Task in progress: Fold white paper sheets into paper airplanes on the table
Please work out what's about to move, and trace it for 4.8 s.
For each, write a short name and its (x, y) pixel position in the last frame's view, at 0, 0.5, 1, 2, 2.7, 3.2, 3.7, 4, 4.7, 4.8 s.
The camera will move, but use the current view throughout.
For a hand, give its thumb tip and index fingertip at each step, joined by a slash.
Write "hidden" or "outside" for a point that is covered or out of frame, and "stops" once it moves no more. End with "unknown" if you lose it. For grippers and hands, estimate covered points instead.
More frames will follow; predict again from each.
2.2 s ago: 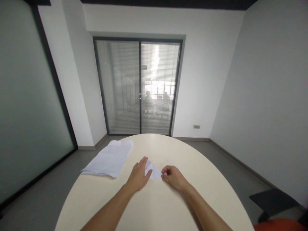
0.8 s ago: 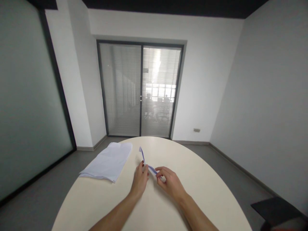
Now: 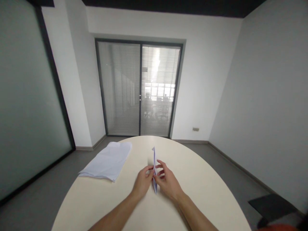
folded white paper sheet: (155, 171) (155, 170) (155, 172) (153, 175) (154, 168) (153, 165) (152, 164) (152, 165) (157, 162) (157, 163)
left hand: (155, 169)/(156, 167) (152, 170)/(152, 167) (153, 170)/(152, 166) (148, 168)/(151, 167) (148, 164)/(144, 163) (149, 164)/(149, 166) (147, 163)/(148, 163) (146, 162)/(148, 162) (150, 166)/(145, 156) (149, 165)/(145, 157)
right hand: (156, 175)/(156, 161) (163, 174)/(161, 158) (161, 171)/(156, 161) (159, 173)/(162, 173) (164, 164)/(162, 163) (162, 164)/(162, 166) (162, 167)/(161, 160) (162, 166)/(160, 165) (168, 161)/(165, 163) (168, 161)/(165, 163)

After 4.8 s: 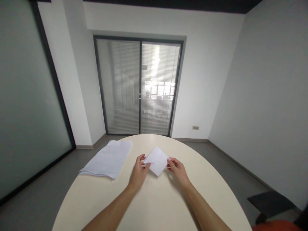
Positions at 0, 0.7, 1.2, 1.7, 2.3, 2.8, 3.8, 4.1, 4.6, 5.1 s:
folded white paper sheet: (157, 160) (159, 164) (157, 164) (158, 176) (155, 173) (154, 171) (155, 174) (155, 173) (156, 174) (157, 177)
left hand: (149, 163)/(145, 155) (154, 165)/(150, 162) (152, 166)/(147, 158) (153, 177)/(157, 175) (153, 183)/(156, 173) (151, 177)/(155, 173) (151, 180)/(156, 176) (152, 179)/(156, 177) (151, 175)/(154, 175) (150, 173)/(152, 174)
right hand: (168, 159)/(165, 161) (165, 162)/(164, 158) (164, 163)/(163, 156) (161, 171)/(157, 169) (156, 185)/(153, 171) (157, 177)/(151, 175) (159, 180)/(153, 170) (160, 180)/(154, 173) (160, 178)/(156, 178) (160, 170)/(160, 174)

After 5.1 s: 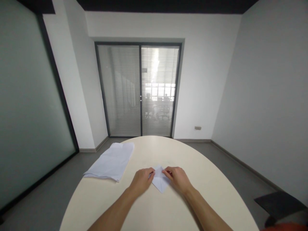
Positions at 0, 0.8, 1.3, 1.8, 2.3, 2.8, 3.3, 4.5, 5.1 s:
folded white paper sheet: (160, 178) (161, 179) (160, 179) (160, 183) (159, 182) (160, 179) (157, 168) (160, 176) (161, 173)
left hand: (154, 173)/(156, 175) (152, 176)/(158, 171) (154, 176)/(159, 176) (155, 177)/(158, 177) (152, 177)/(158, 180) (157, 179)/(160, 176) (158, 176)/(156, 159) (155, 179)/(159, 175) (155, 176)/(158, 175)
right hand: (163, 170)/(163, 174) (166, 170)/(163, 170) (164, 174)/(159, 172) (162, 178)/(160, 172) (166, 174)/(168, 176) (164, 170)/(166, 177) (160, 175)/(158, 167) (159, 188)/(158, 170) (166, 181)/(162, 169)

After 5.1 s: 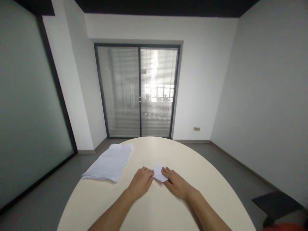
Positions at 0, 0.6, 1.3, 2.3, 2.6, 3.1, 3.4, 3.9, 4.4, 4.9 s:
left hand: (153, 177)/(156, 176) (150, 173)/(152, 174) (148, 173)/(152, 166) (154, 179)/(156, 176) (156, 182)/(158, 179) (155, 181)/(158, 177) (154, 179)/(157, 177) (152, 175)/(154, 176) (153, 176)/(155, 175) (152, 176)/(152, 168)
right hand: (164, 181)/(160, 170) (166, 173)/(166, 177) (167, 173)/(162, 166) (159, 181)/(156, 173) (160, 182)/(157, 175) (159, 182)/(156, 173) (159, 181)/(157, 172) (160, 178)/(155, 174) (161, 178)/(157, 177) (160, 176)/(158, 176)

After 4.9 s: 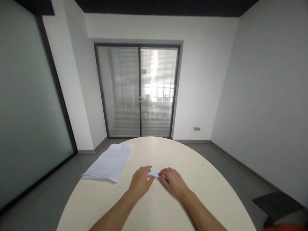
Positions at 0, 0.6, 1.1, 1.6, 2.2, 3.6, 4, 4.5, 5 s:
folded white paper sheet: (155, 173) (154, 172) (158, 174) (158, 172) (158, 170) (157, 178) stops
left hand: (152, 176)/(152, 168) (152, 173)/(152, 166) (151, 172)/(152, 164) (151, 171)/(153, 167) (153, 174)/(156, 169) (152, 176)/(155, 171) (157, 183)/(159, 174) (157, 187)/(159, 174) (158, 188)/(159, 174)
right hand: (160, 177)/(158, 177) (160, 174)/(158, 174) (162, 169)/(159, 167) (164, 166)/(161, 164) (163, 168)/(161, 166) (162, 175)/(158, 171) (159, 180)/(156, 171) (159, 182)/(158, 170) (160, 185)/(156, 173)

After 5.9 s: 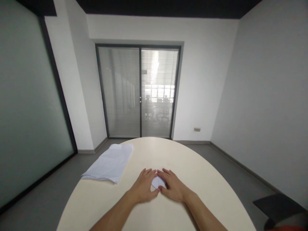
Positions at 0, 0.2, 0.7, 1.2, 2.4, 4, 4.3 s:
folded white paper sheet: (157, 182) (157, 182) (157, 179) (157, 174) (156, 177) (156, 165) (156, 165)
left hand: (158, 190)/(159, 175) (158, 190)/(159, 177) (157, 184)/(157, 175) (154, 176)/(155, 166) (152, 169)/(154, 171) (138, 161)/(139, 162) (139, 160)/(139, 162)
right hand: (161, 190)/(155, 173) (160, 186)/(155, 173) (160, 182)/(156, 172) (161, 177)/(157, 165) (162, 172)/(159, 170) (172, 162)/(170, 160) (173, 162)/(170, 160)

